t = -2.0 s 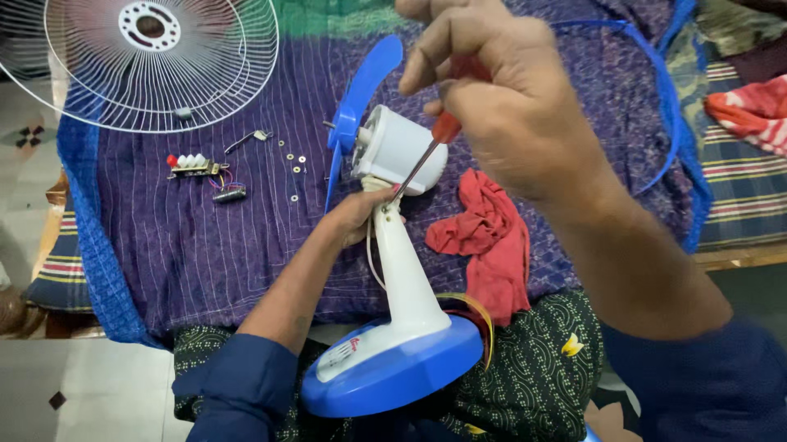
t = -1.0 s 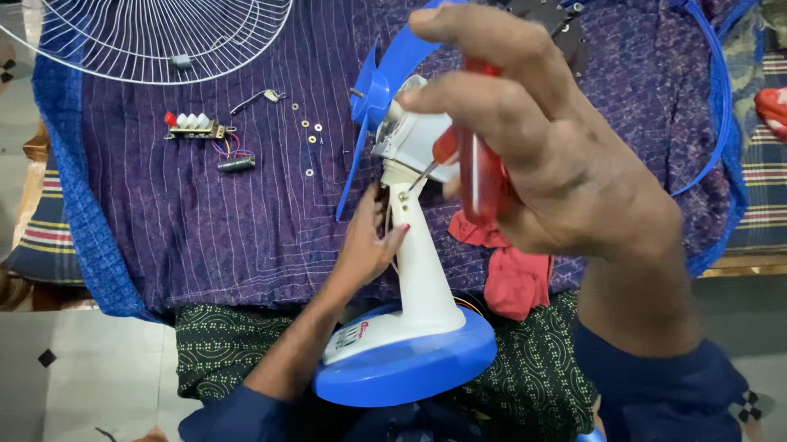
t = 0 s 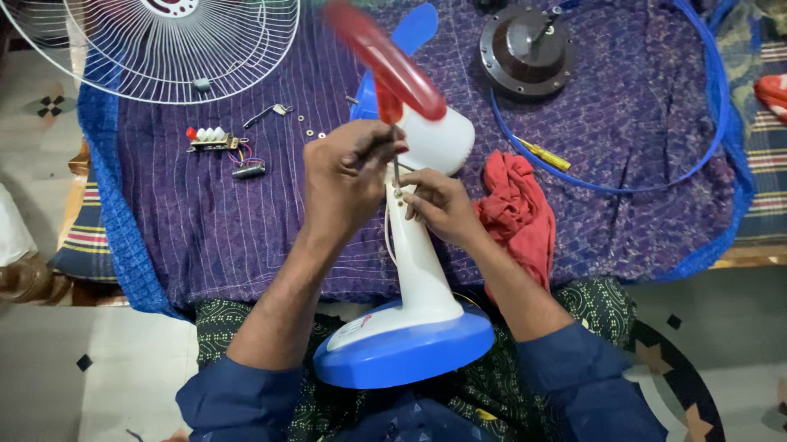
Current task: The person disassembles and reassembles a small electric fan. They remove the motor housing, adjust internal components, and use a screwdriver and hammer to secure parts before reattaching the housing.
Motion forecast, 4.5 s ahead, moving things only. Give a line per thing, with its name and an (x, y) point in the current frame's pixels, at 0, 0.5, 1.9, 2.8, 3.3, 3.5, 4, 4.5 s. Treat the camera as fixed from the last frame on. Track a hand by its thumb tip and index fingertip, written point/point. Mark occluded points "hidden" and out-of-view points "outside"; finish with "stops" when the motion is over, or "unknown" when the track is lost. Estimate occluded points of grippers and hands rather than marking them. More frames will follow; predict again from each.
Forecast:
red T-handle screwdriver: (390, 104) (418, 84) (352, 98) (343, 113) (315, 114) (292, 110) (320, 100) (379, 84)
left hand: (393, 143)/(397, 132) (405, 145)/(412, 128) (389, 161)/(383, 148) (377, 164)/(389, 149) (380, 171)/(385, 155) (375, 174)/(382, 162) (394, 169)/(402, 162) (403, 168)/(407, 158)
right hand: (403, 197)/(397, 181) (398, 194)/(392, 189) (405, 193)/(410, 198) (405, 203)/(401, 206) (405, 203)/(399, 204) (403, 208)/(397, 204) (416, 205)/(410, 197) (429, 190)/(433, 190)

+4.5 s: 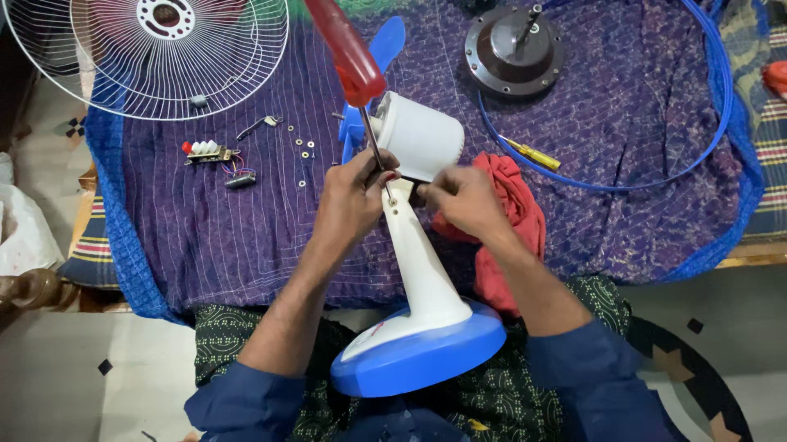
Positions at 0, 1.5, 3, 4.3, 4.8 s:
red T-handle screwdriver: (359, 90) (364, 127) (393, 111) (402, 123) (413, 121)
blue and white table fan: (406, 233) (413, 234) (434, 229) stops
left hand: (387, 171)/(391, 162) (400, 208)/(384, 188) (417, 199)/(422, 195) stops
right hand: (419, 191)/(424, 191) (364, 174)/(380, 170) (388, 162)/(392, 154) (393, 173)/(402, 166) (399, 167)/(400, 157)

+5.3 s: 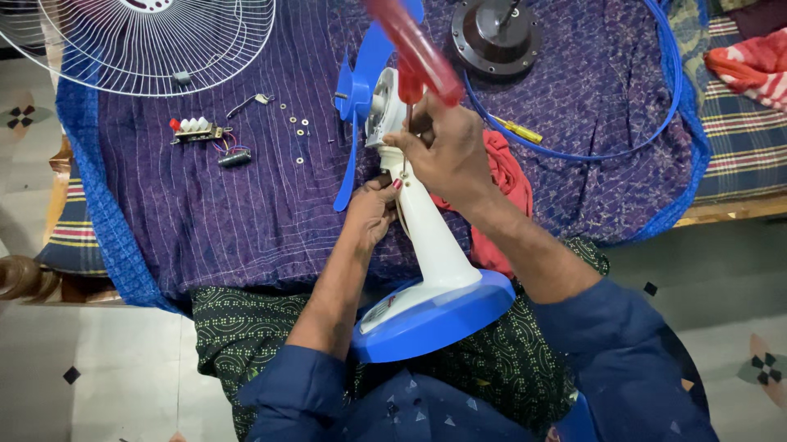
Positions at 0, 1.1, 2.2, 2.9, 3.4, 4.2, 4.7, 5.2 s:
red T-handle screwdriver: (411, 83) (437, 90) (488, 92) (502, 87) (529, 79) (459, 14) (460, 50) (445, 77)
blue and white table fan: (419, 214) (428, 213) (444, 218) (437, 213) (439, 214) (435, 214) (433, 222) (432, 220)
left hand: (399, 181)/(406, 177) (417, 181)/(419, 179) (430, 188)/(434, 186) (425, 186)/(428, 186) (426, 184)/(428, 185) (422, 189)/(425, 190) (418, 194)/(420, 191) (417, 192)/(419, 193)
right hand: (387, 137)/(418, 128) (410, 131)/(421, 121) (456, 125)/(459, 128) (460, 116)/(500, 55) (522, 84)/outside (425, 38)/(487, 11) (474, 83)/(443, 73) (455, 81)/(443, 70)

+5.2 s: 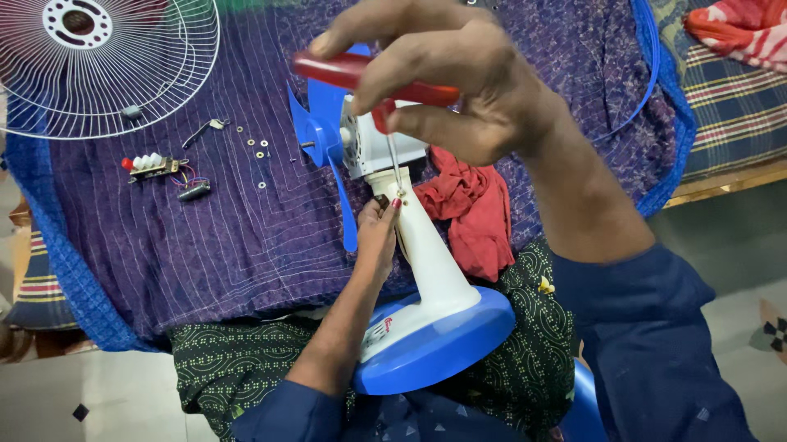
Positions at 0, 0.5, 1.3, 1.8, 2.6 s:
red T-handle screwdriver: (384, 113) (454, 128) (354, 64) (410, 149) (395, 91)
blue and white table fan: (416, 228) (416, 229) (413, 261) stops
left hand: (397, 201)/(400, 200) (409, 223)/(400, 201) (419, 151)/(394, 122) (404, 133)/(414, 122) (424, 161)/(427, 127)
right hand: (397, 116)/(380, 106) (408, 141)/(446, 108) (332, 82)/(384, 47) (407, 180)/(344, 130) (374, 106)/(426, 66)

